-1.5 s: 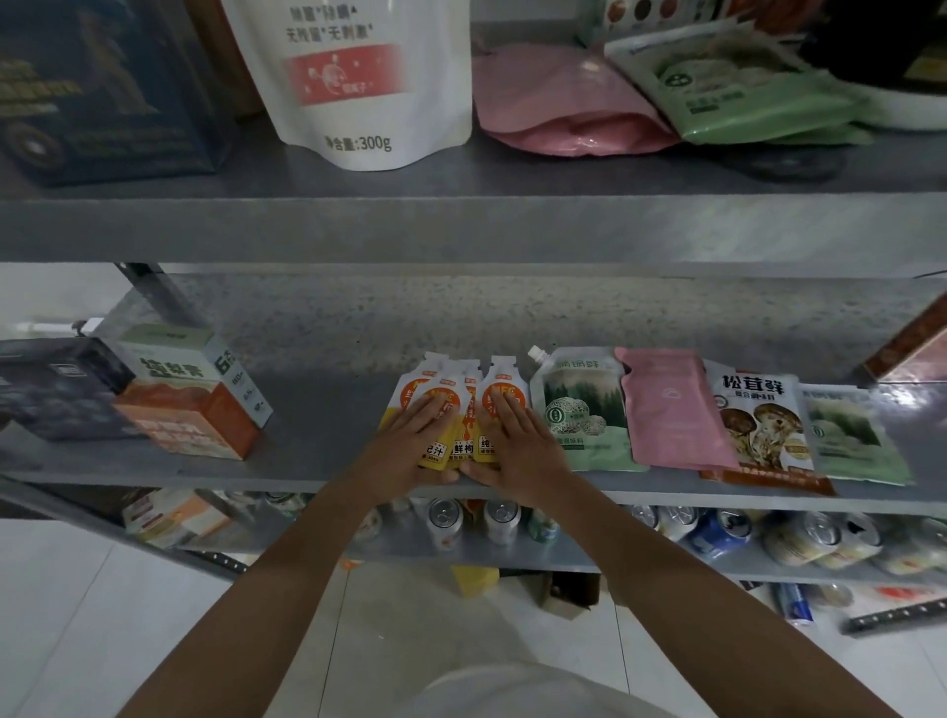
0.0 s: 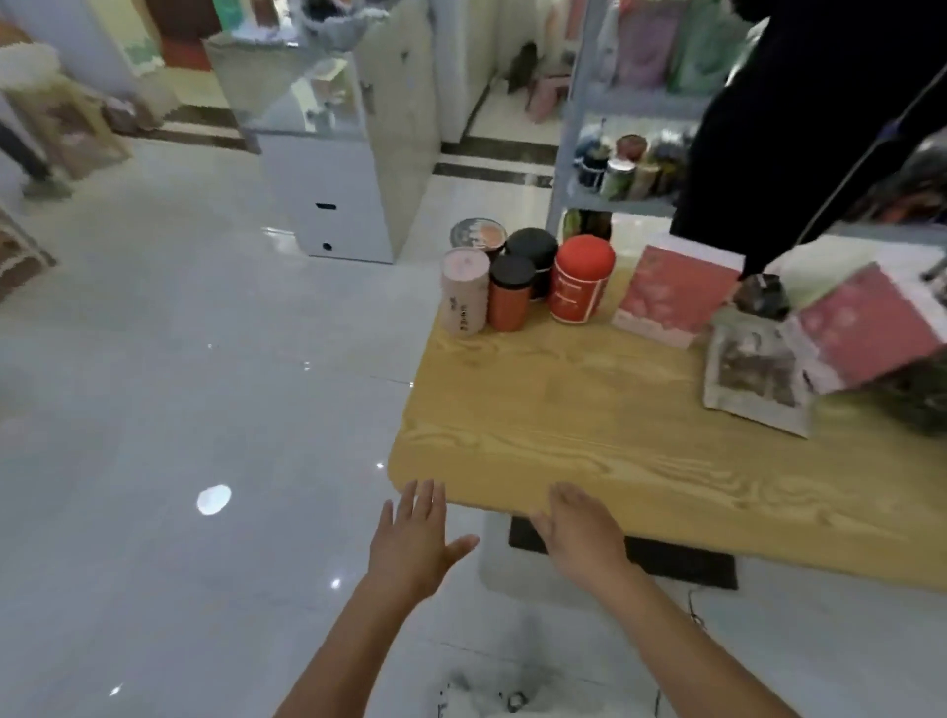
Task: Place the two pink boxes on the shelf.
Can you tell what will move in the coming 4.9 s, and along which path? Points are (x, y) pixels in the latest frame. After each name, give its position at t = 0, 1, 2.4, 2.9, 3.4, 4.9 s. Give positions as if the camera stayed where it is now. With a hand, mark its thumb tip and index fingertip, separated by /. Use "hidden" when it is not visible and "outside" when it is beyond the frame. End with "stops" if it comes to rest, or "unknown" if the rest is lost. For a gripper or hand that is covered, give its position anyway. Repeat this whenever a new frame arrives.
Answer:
pink blossom box: (676, 292) (676, 292) (679, 345) (626, 434) (459, 707) hidden
pink blossom box: (863, 327) (863, 327) (853, 317) (718, 390) (529, 529) outside
left hand: (483, 525)/(438, 474) (696, 408)/(660, 355) (727, 326)/(673, 309) (652, 386)/(606, 383) (450, 625)/(383, 662) unknown
right hand: (536, 505)/(551, 484) (801, 423)/(813, 421) (880, 285)/(913, 279) (733, 359)/(711, 324) (511, 546)/(454, 489) unknown

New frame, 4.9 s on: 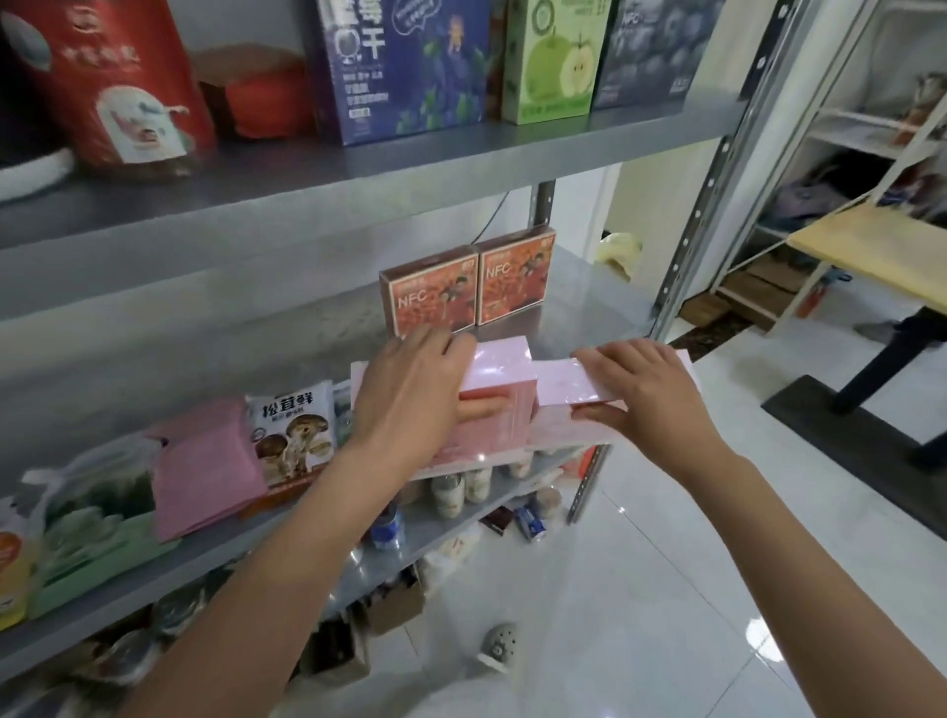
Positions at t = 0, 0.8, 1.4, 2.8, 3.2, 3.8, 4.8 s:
pink blossom box: (451, 410) (477, 306) (469, 310) (445, 307) (449, 307) (453, 306) (449, 314)
pink blossom box: (599, 400) (562, 290) (551, 288) (532, 276) (534, 277) (538, 279) (521, 283)
left hand: (508, 403)/(460, 355) (521, 282)/(483, 239) (505, 299)/(479, 252) (468, 328)/(452, 246) (471, 326)/(460, 243) (475, 326)/(466, 254) (681, 480)/(670, 468)
right hand: (570, 407)/(581, 355) (550, 265)/(544, 231) (550, 294)/(538, 241) (535, 295)/(519, 225) (536, 301)/(524, 228) (561, 294)/(535, 236) (728, 473)/(737, 478)

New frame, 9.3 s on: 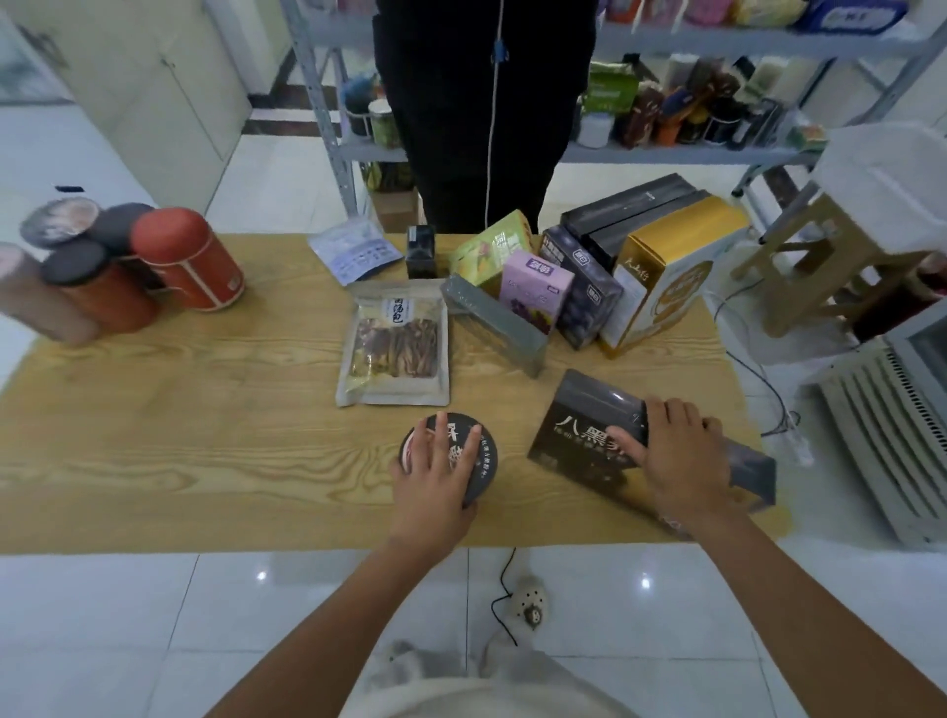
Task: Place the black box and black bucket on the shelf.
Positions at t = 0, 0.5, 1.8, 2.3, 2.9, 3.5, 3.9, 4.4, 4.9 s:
black box with white lettering: (647, 456) (318, 483) outside hidden hidden hidden hidden hidden hidden
black instant food tub: (448, 460) (125, 577) outside hidden hidden hidden hidden hidden hidden
left hand: (472, 523)/(466, 436) (161, 635)/(126, 567) unknown
right hand: (608, 419)/(655, 428) (228, 472)/(314, 434) unknown

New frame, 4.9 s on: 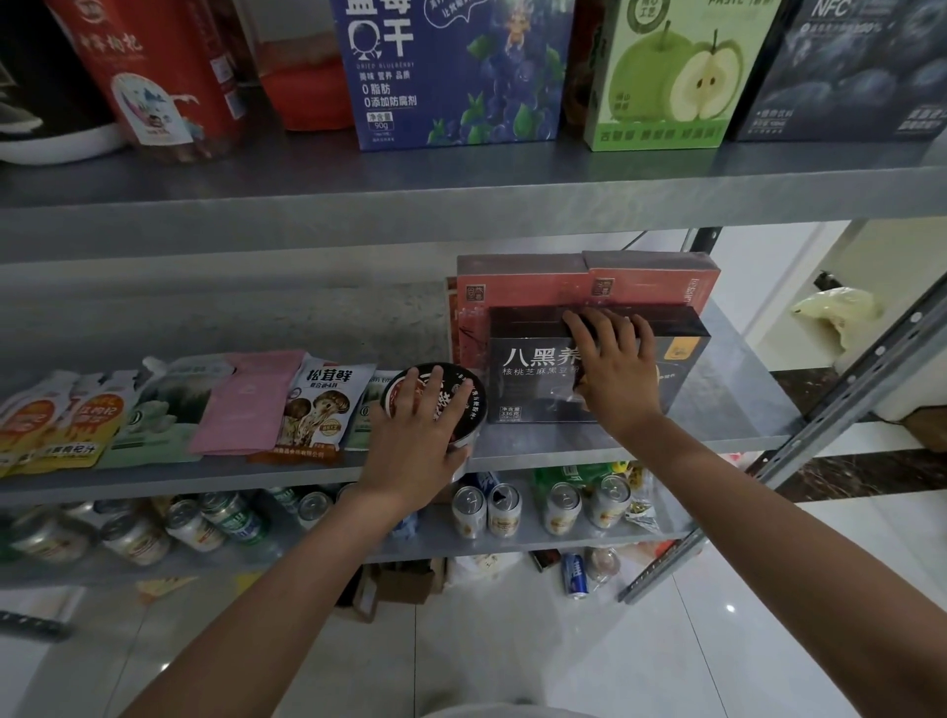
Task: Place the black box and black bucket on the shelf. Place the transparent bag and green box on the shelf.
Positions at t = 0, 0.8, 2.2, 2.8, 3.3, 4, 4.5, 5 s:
black box with white lettering: (592, 366) (589, 353) (587, 347) (585, 348) (579, 352) (565, 347) hidden hidden
black instant food tub: (434, 410) (436, 404) (435, 362) (436, 358) (427, 355) (442, 366) hidden hidden
left hand: (469, 439)/(466, 374) (473, 433)/(469, 368) (467, 384)/(458, 329) (476, 385)/(458, 322) (497, 356)/(479, 353) (655, 711)/(652, 659) outside unknown
right hand: (584, 390)/(576, 316) (581, 380)/(573, 305) (578, 372)/(571, 300) (579, 379)/(571, 304) (638, 373)/(646, 311) outside outside unknown

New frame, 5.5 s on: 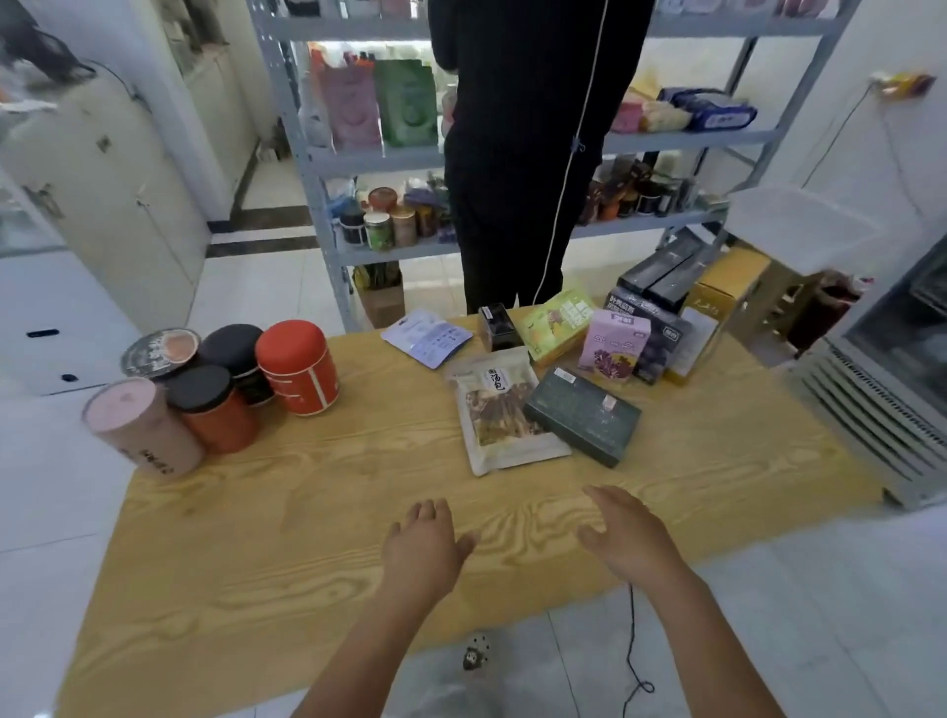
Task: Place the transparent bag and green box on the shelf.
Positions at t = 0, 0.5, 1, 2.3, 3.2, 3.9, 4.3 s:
transparent bag of dried mushrooms: (503, 410) (503, 410) (505, 407) (494, 465) outside hidden hidden
dark green box with gold lettering: (583, 415) (583, 415) (580, 403) (566, 430) (330, 592) outside hidden
left hand: (476, 524)/(440, 489) (508, 445)/(468, 421) (506, 432)/(492, 443) (485, 472)/(480, 473) outside unknown
right hand: (573, 519)/(585, 476) (587, 473)/(604, 407) (610, 457)/(606, 395) (546, 381)/(571, 389) (243, 590)/(302, 554) unknown

